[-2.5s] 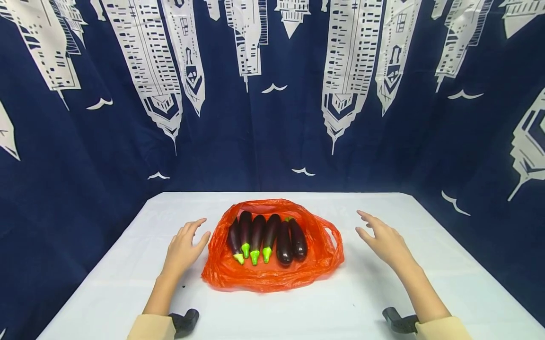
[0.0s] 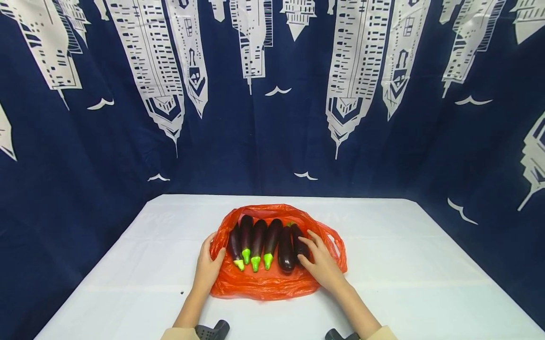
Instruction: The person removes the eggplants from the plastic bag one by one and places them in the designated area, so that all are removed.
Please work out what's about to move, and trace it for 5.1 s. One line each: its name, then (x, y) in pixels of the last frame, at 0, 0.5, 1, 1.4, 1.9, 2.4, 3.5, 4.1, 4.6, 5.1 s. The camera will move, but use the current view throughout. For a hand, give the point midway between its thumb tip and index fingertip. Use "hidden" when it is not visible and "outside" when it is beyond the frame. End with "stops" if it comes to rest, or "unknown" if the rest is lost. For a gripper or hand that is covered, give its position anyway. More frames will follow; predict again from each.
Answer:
dark purple eggplant: (299, 245) (299, 244) (301, 245) (301, 245) (303, 244) (305, 240) (314, 235) (343, 219) (349, 229) (349, 236)
right hand: (304, 247) (300, 254) (302, 256) (303, 256) (305, 255) (307, 251) (326, 243) (348, 230) (353, 239) (352, 246)

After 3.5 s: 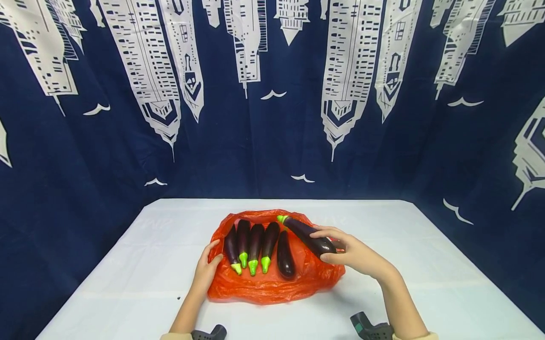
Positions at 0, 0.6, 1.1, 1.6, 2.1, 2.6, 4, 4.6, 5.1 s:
dark purple eggplant: (310, 237) (339, 221) (346, 231) (346, 238) (347, 240) hidden (346, 244) stops
right hand: (322, 245) (344, 232) (350, 241) (349, 248) (348, 251) unknown

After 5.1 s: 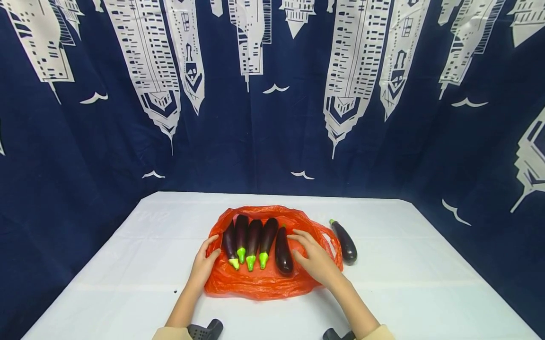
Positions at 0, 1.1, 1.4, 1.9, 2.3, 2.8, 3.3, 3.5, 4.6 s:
dark purple eggplant: (284, 251) (283, 250) (285, 250) (286, 251) (286, 250) (288, 250) (289, 249) (290, 248) (299, 237)
right hand: (295, 244) (283, 260) (285, 260) (286, 259) (286, 259) (288, 258) (290, 256) (292, 255) (304, 247)

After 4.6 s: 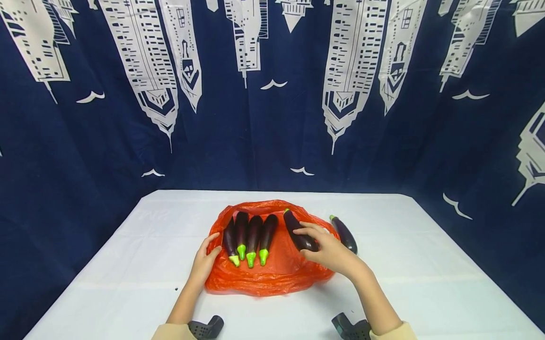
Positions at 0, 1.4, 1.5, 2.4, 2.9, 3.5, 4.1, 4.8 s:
dark purple eggplant: (299, 233) (351, 211) (353, 211) (363, 226) (359, 233) (361, 234) (365, 238) (365, 238)
right hand: (303, 243) (355, 219) (357, 219) (368, 235) (364, 242) (365, 241) (364, 226) (336, 222)

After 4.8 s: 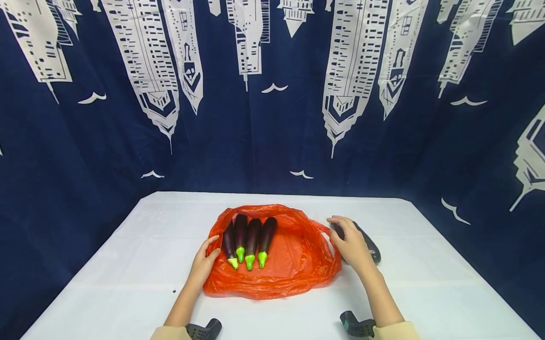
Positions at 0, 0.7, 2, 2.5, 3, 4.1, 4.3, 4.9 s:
dark purple eggplant: (267, 240) (267, 240) (266, 238) (269, 238) (270, 241) (274, 239) (279, 237) (294, 227)
right hand: (335, 226) (297, 247) (263, 241) (266, 250) (270, 250) (276, 252) (281, 251) (299, 240)

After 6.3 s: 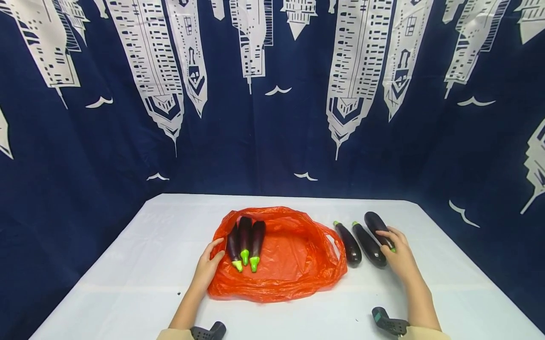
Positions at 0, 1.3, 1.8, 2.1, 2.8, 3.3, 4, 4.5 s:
dark purple eggplant: (380, 231) (380, 245) stops
right hand: (386, 238) (391, 237) (387, 228) (372, 223) (350, 219) (327, 226) (296, 242) (280, 250)

